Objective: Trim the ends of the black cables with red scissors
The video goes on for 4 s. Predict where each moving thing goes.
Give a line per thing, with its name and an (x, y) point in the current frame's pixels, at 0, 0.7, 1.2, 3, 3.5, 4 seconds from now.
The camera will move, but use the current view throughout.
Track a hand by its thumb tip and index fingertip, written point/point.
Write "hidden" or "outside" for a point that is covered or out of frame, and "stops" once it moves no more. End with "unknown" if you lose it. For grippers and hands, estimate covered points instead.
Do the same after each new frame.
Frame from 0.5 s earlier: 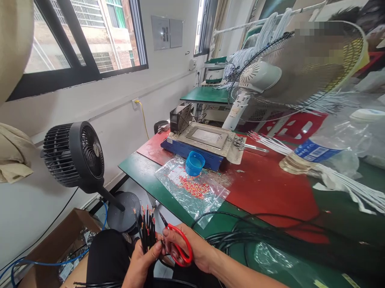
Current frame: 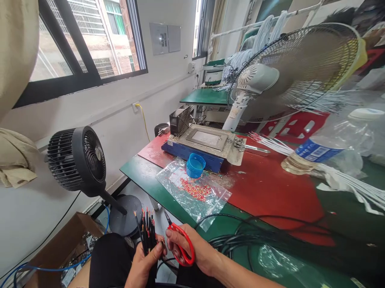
red-handled scissors: (179, 240) (178, 241) (179, 240) (207, 157) (223, 135) (219, 125)
single black cable: hidden hidden hidden (209, 199) (227, 182) (227, 171)
right hand: (168, 229)/(172, 250) (166, 234)/(169, 254) (164, 238)/(171, 247) (202, 155)/(206, 162) (215, 134)/(216, 137) (214, 126)/(218, 130)

